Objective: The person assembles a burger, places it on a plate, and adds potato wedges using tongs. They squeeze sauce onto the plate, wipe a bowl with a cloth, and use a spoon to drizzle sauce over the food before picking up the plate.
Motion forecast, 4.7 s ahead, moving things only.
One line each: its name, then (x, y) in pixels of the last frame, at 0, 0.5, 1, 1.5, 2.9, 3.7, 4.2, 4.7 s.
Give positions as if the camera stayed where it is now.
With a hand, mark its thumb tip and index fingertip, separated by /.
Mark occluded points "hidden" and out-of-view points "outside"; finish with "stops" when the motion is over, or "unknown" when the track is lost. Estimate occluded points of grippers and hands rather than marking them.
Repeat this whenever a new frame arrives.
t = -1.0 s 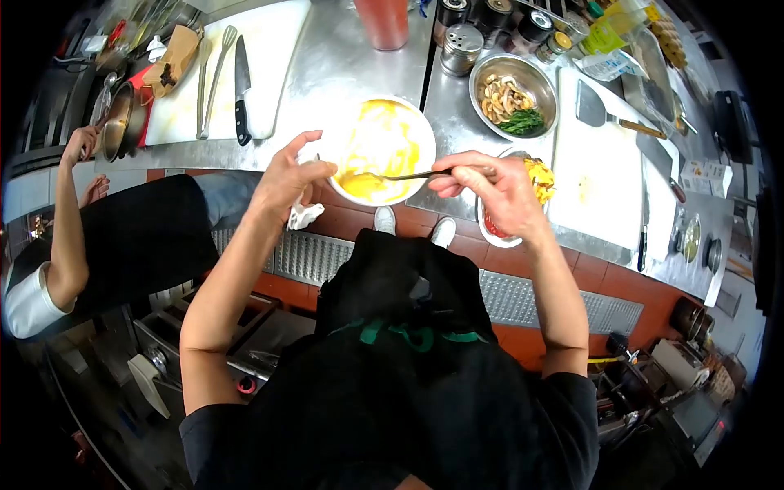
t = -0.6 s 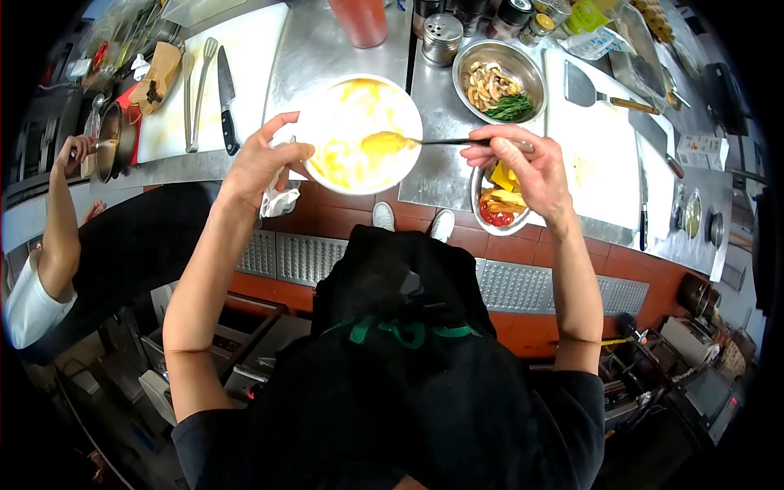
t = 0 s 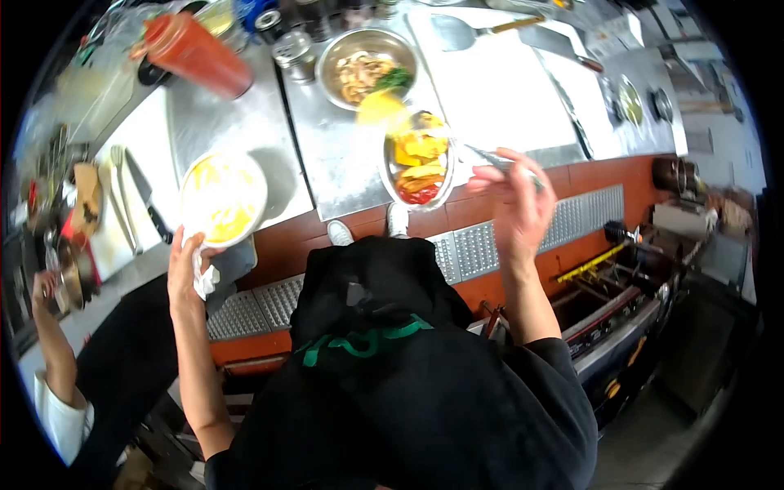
white bowl of yellow sauce: (224, 197) (210, 181) (221, 180) stops
metal spoon: (448, 142) (501, 177) (484, 174) (473, 170) (452, 143) (452, 151) (296, 165) (226, 170)
crumpled white paper towel: (205, 281) (200, 241) (237, 284) (249, 295) (262, 299) (263, 295) (251, 273) (254, 260)
left hand: (201, 234)/(198, 218) (198, 203)/(209, 203) (219, 253)/(225, 254) (232, 264)/(239, 266) (242, 267)/(249, 269) (242, 266)/(253, 268) (226, 240)/(235, 238) (231, 224)/(240, 222)
right hand: (514, 165)/(491, 150) (518, 210)/(517, 198) (494, 209)/(498, 193) (479, 204)/(483, 187) (468, 177)/(465, 161) (469, 189)/(463, 170) (355, 166)/(339, 156) (413, 200)/(408, 207)

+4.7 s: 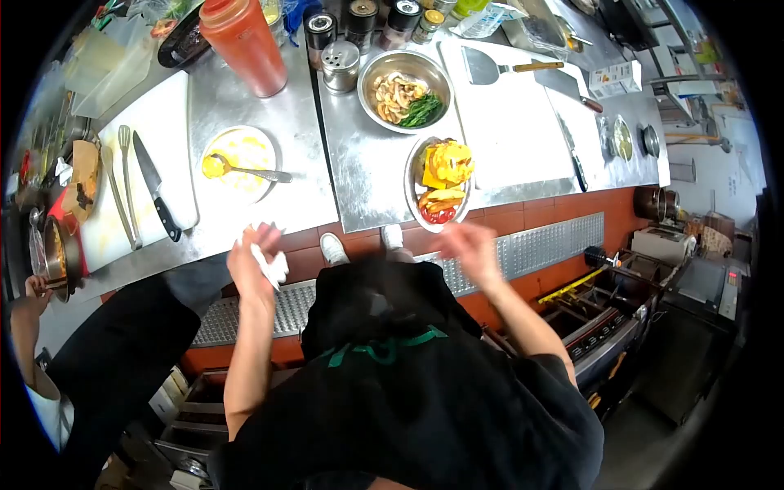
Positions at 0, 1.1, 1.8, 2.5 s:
oval metal plate with burger and potato wedges: (439, 183) (433, 195) (314, 335) (218, 444)
crumpled white paper towel: (273, 267) (449, 269) (366, 391) (274, 468)
left hand: (253, 227)/(260, 226) (434, 242)/(419, 233) (337, 378)/(324, 364) (250, 464)/(246, 457)
right hand: (444, 221)/(436, 227) (440, 144)/(441, 146) (285, 284)/(288, 283) (184, 424)/(186, 423)

